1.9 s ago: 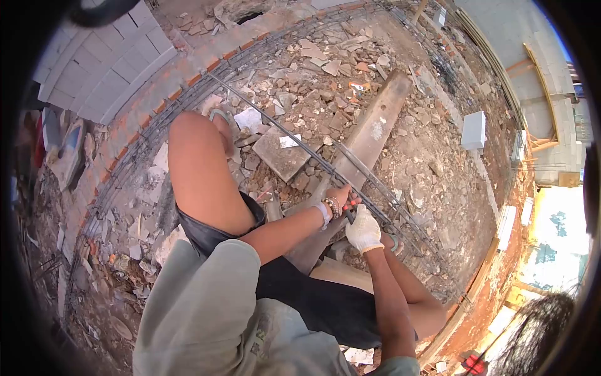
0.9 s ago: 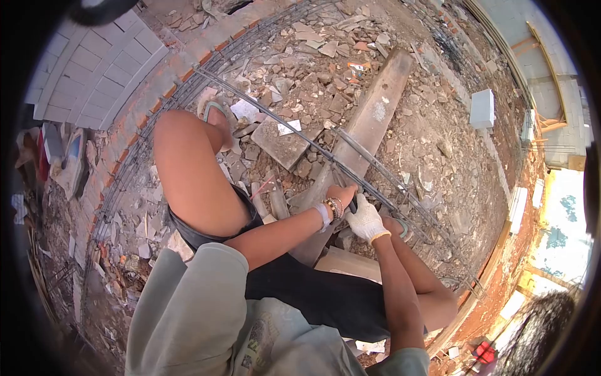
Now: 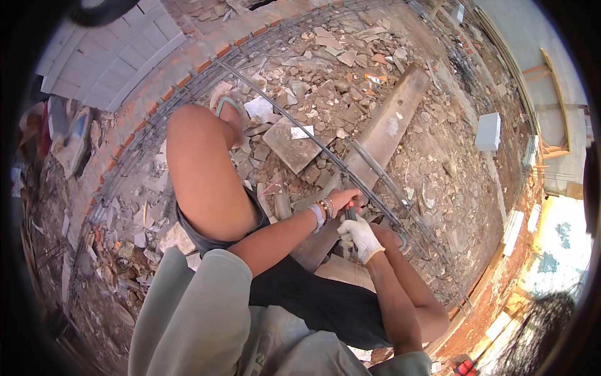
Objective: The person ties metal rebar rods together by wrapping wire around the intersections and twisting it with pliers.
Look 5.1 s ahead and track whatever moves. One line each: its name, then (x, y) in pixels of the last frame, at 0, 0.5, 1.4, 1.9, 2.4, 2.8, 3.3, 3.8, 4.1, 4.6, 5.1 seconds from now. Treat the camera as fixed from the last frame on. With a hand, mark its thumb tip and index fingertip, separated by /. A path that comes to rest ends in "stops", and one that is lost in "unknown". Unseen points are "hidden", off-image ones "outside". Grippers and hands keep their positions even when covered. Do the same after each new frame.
pliers with black and orange handles: (352, 206) (339, 202) (354, 204) (364, 211) (363, 209) (362, 213) (342, 207) (343, 213) (341, 215) (348, 215) (348, 213)
left hand: (359, 192)/(358, 197) (355, 178)/(344, 186) (355, 178)/(352, 186) (366, 195)/(368, 201) (368, 195)/(374, 205) (368, 197)/(369, 206) (357, 188)/(352, 199) (356, 194)/(355, 198) (354, 195)/(353, 199) stops
right hand: (340, 229)/(342, 223) (334, 219)/(328, 213) (358, 224)/(370, 211) (359, 225)/(369, 206) (361, 220)/(367, 202) (355, 223)/(362, 210) (336, 226)/(333, 220) (335, 223)/(332, 231) (325, 231)/(332, 237) (336, 228)/(337, 239) (330, 228)/(334, 242)

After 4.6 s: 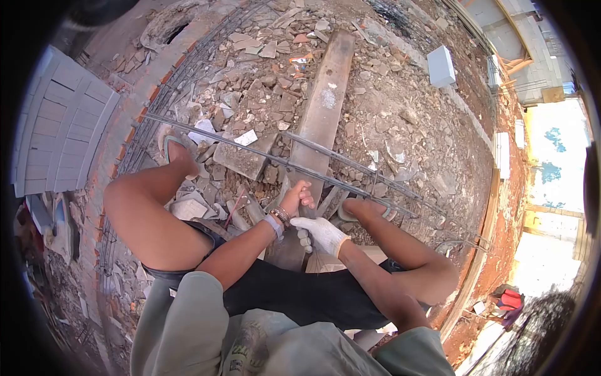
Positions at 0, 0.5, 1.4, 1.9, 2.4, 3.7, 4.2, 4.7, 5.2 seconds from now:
pliers with black and orange handles: (305, 203) (305, 201) (297, 201) (296, 200) (287, 202) (357, 179) (377, 182) (373, 182) (370, 184)
thin tie wire strands: hidden hidden hidden hidden hidden (348, 247) (351, 225) (348, 220) (345, 219)
left hand: (309, 182)/(303, 189) (308, 182)/(304, 189) (316, 200)/(307, 216) (317, 217)/(302, 222) (306, 212)/(301, 223) (295, 191)/(291, 185) (300, 200)/(294, 171) (304, 200)/(291, 170) (299, 202)/(293, 172)
right hand: (295, 221)/(301, 230) (290, 223)/(300, 234) (295, 223)/(295, 228) (310, 200)/(303, 217) (291, 214)/(305, 229) (350, 197)/(336, 200) (372, 183)/(360, 180) (368, 182)/(363, 180) (364, 183)/(356, 182)

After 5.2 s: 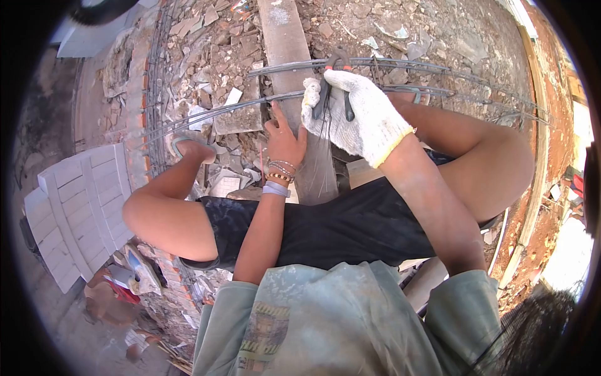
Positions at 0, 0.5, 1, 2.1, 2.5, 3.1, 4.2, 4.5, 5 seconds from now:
pliers with black and orange handles: (337, 71) (339, 73) (341, 75) (337, 77) (337, 78) (335, 79) (334, 85) stops
thin tie wire strands: (328, 130) (329, 130) (330, 131) (326, 132) (325, 132) (324, 134) (323, 140) stops
right hand: (330, 74)/(315, 79) (332, 76)/(317, 82) (334, 77)/(322, 81) (328, 81)/(320, 84) (328, 83)/(320, 84) (327, 83)/(320, 87) (326, 90)/(321, 90) stops

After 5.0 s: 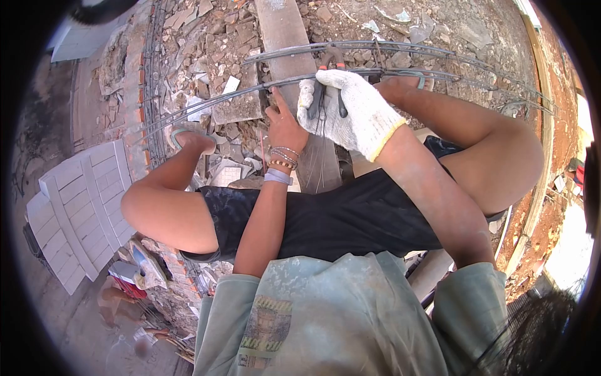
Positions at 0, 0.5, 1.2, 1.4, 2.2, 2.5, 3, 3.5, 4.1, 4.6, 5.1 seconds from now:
pliers with black and orange handles: (331, 69) (330, 70) (316, 66) (322, 49) (364, 21) (386, 22) (286, 140) (301, 145) (311, 149) stops
thin tie wire strands: (321, 127) (321, 129) (322, 146) (309, 126) (300, 115) (152, 147) (130, 69) (173, 57) (215, 61) (272, 55) (267, 49)
left hand: (298, 121)/(277, 90) (300, 119)/(278, 88) (298, 114)/(276, 99) (290, 114)/(311, 133) (276, 135)/(273, 162) (150, 159)/(163, 188) (134, 80)/(154, 72) (176, 77)/(193, 87) (237, 92)/(217, 92) (258, 88)/(246, 82) (257, 83)/(244, 77)
right hand: (322, 77)/(318, 76) (322, 77)/(316, 79) (312, 82)/(295, 92) (307, 75)/(294, 76) (367, 21)/(350, 27) (375, 25)/(368, 31) (318, 144)/(300, 127) (335, 144)/(330, 135) (351, 73)/(353, 57) (342, 76)/(342, 67) (340, 73)/(342, 67)

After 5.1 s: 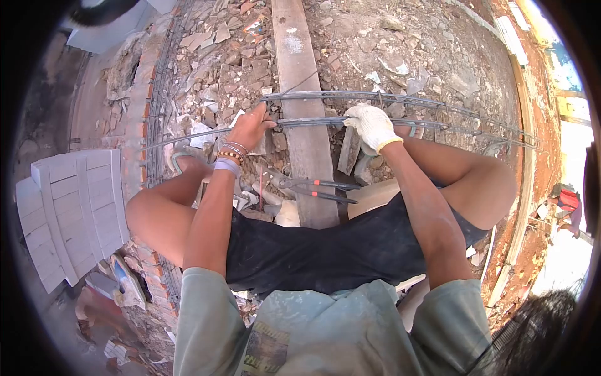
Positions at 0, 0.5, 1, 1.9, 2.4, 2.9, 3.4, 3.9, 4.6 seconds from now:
thin tie wire strands: (286, 92) (288, 72) (377, 67) (309, 125) (304, 139) (314, 128) (314, 123) stops
left hand: (273, 122)/(262, 115) (278, 117)/(265, 113) (330, 152)/(331, 133) (297, 105)/(304, 96) (286, 111)/(288, 106) (311, 116)/(300, 125) (316, 114)/(306, 113) (309, 114)/(311, 119) (317, 120)/(310, 123)
right hand: (348, 122)/(349, 116) (345, 110)/(349, 99) (375, 77)/(358, 78) (310, 142)/(308, 134) (320, 146)/(317, 148) (320, 134)/(319, 135) (313, 124)/(307, 133) stops

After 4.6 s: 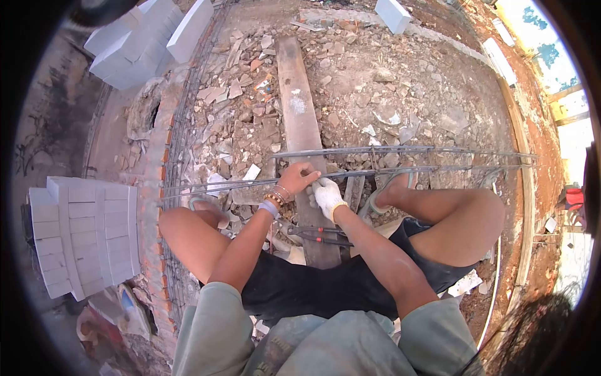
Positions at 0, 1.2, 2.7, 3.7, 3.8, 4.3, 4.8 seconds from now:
left hand: (319, 175)/(313, 178) (321, 183)/(313, 176) (265, 182)/(272, 177) (316, 186)/(307, 193) (317, 182)/(312, 189) (319, 177)/(321, 186) (320, 180)/(322, 184)
right hand: (313, 181)/(308, 185) (311, 187)/(313, 185) (315, 178)/(310, 181) (318, 182)/(311, 184) (319, 182)/(312, 186) (316, 199)/(315, 207) (328, 245)/(327, 226)

